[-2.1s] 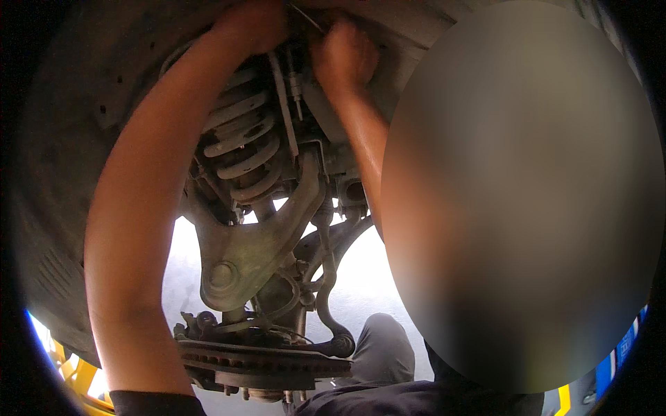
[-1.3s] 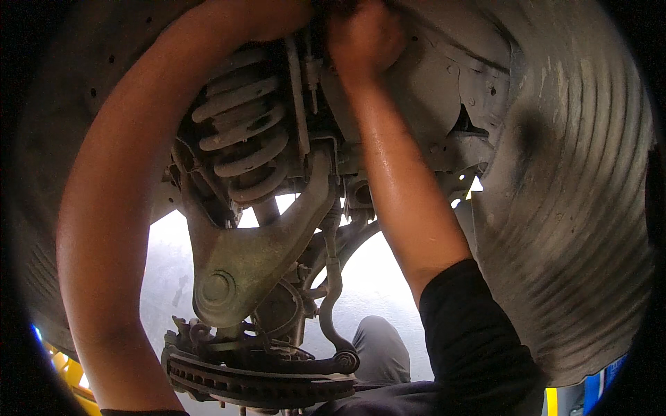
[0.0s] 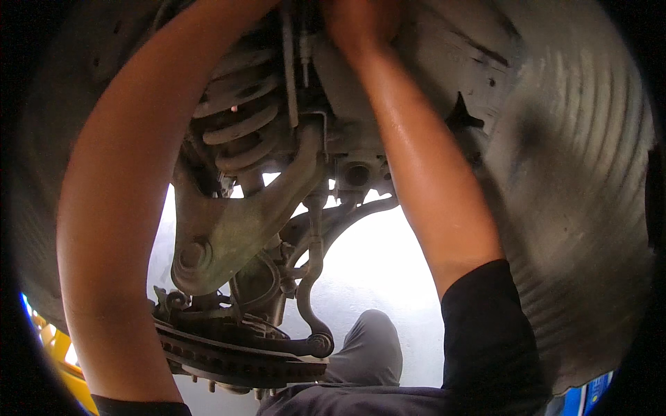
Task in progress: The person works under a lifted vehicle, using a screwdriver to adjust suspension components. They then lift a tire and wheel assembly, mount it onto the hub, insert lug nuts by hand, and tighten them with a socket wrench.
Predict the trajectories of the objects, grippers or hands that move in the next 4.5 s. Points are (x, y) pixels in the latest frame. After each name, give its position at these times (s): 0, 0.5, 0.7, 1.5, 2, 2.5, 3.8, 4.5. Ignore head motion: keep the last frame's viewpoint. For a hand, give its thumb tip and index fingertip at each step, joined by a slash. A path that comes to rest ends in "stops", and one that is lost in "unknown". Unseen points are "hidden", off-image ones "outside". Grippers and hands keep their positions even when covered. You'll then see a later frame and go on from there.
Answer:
flathead screwdriver: (376, 19) (407, 54) (391, 50) (426, 32) (439, 26) (418, 13) (228, 1) outside
left hand: outside outside outside (382, 55)/(385, 42) (364, 13)/(373, 5) (345, 11)/(348, 2) outside/(291, 37) outside
right hand: outside (404, 63)/(414, 72) (393, 59)/(409, 62) (398, 53)/(404, 46) (403, 29)/(407, 30) (398, 16)/(403, 23) (320, 98)/(325, 83) outside

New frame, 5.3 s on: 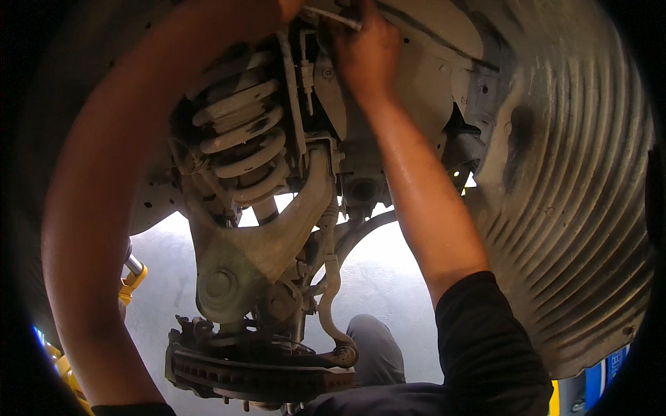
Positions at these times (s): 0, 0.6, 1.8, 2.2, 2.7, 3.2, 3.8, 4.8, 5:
flathead screwdriver: (331, 16) hidden hidden hidden hidden hidden outside (309, 10) outside
left hand: (264, 10)/(261, 3) (273, 3)/outside (275, 1)/outside outside outside outside outside (283, 4)/outside outside
right hand: (335, 16)/(349, 1) (333, 8)/(344, 2) (321, 15)/(321, 5) (317, 8)/(319, 9) (306, 5)/(314, 13) (334, 20)/(338, 8) (350, 22)/(362, 10) (436, 114)/(441, 120) (443, 110)/(445, 115)

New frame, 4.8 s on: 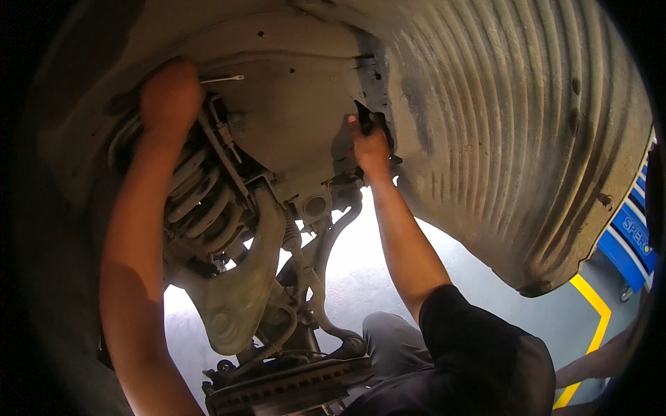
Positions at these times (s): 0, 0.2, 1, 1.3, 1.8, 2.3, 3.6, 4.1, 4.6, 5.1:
flathead screwdriver: (210, 80) (208, 71) (210, 57) (212, 58) hidden hidden (479, 364) (514, 380) (482, 388) outside
left hand: (189, 84)/(185, 75) (187, 80)/(182, 72) (194, 66)/(187, 54) (198, 67)/(190, 55) (197, 65)/(188, 53) (155, 86)/(189, 135) (233, 375)/(221, 349) (233, 348)/(235, 321) (225, 335)/(239, 331) (237, 342)/(230, 326)
right hand: (345, 116)/(355, 119) (350, 111)/(356, 113) (253, 159)/(275, 141) (257, 161)/(268, 154) (252, 166)/(264, 162) (205, 228)/(222, 202) (486, 384)/(484, 377) (525, 390)/(526, 379) (497, 394)/(497, 391) outside

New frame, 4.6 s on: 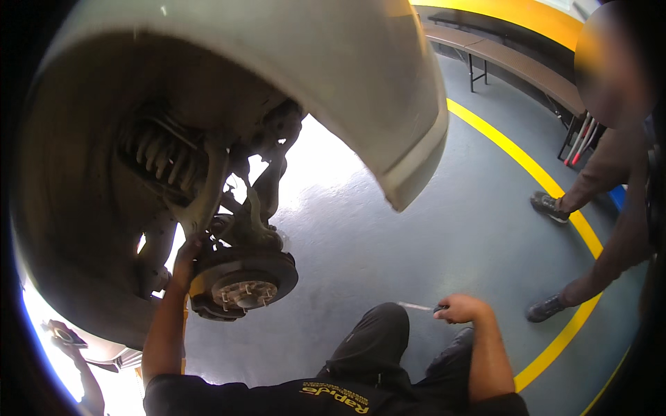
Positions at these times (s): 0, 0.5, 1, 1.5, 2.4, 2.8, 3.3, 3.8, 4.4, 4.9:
flathead screwdriver: (426, 308) (457, 358) hidden hidden hidden hidden hidden hidden hidden hidden
left hand: (198, 239)/(210, 238) (216, 250)/(212, 241) (360, 326)/(358, 334) (465, 294)/(454, 309) unknown
right hand: (439, 317)/(444, 316) (455, 378)/(458, 375) unknown

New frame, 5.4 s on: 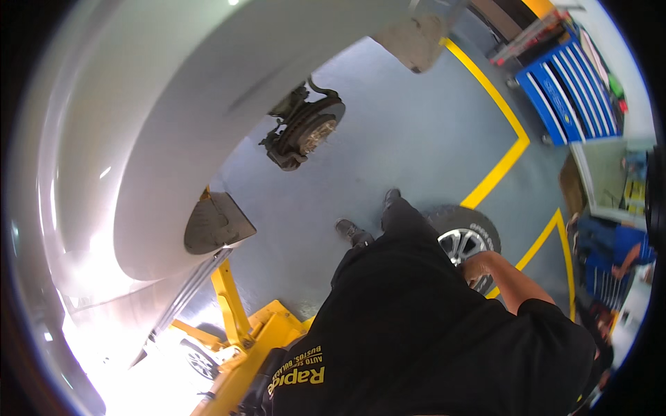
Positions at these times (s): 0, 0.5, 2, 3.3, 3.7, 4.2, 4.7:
off-road tire on silver alloy wheel: (462, 248) (462, 248) (462, 248) (468, 262) (476, 259) (474, 247) (468, 239)
left hand: (311, 337)/(316, 336) (282, 348)/(286, 350) (400, 248)/(391, 244) (434, 209)/(427, 202) (495, 217)/(491, 213) (487, 212)/(487, 200) (429, 193)/(425, 193)
right hand: (458, 291)/(449, 291) (417, 352)/(417, 345) (452, 286)/(446, 288) (463, 261)/(471, 260) (460, 264)/(467, 261) (488, 236)/(484, 234) (485, 227)/(479, 227)

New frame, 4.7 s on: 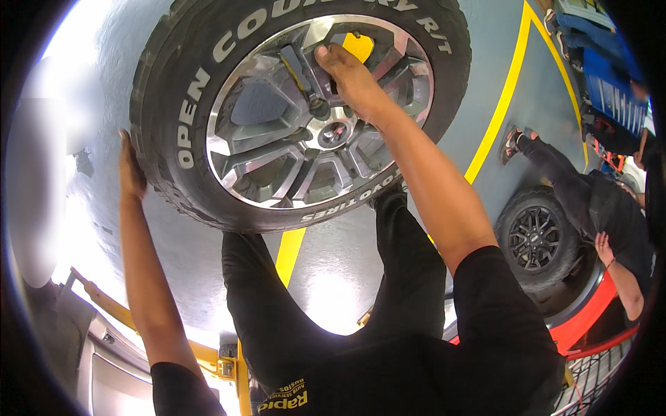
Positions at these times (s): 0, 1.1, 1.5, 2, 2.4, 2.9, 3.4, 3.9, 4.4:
off-road tire on silver alloy wheel: (307, 107) (381, 143) (374, 148) (240, 181) (247, 284) (247, 309) (190, 279) (168, 263) (63, 189)
left hand: (124, 134)/(144, 124) (139, 176)/(182, 155) (170, 209)/(196, 188) (108, 222)/(129, 201) (127, 310)/(137, 294) (166, 325)/(170, 315) (171, 310)/(175, 300) (216, 346)/(212, 329) (77, 326)/(86, 313)
right hand: (317, 50)/(319, 56) (497, 110)/(467, 102) (494, 123)/(463, 113) (361, 200)/(356, 175) (324, 319)/(313, 300) (321, 332)/(312, 317) (228, 308)/(214, 286) (110, 221)/(123, 195) unknown

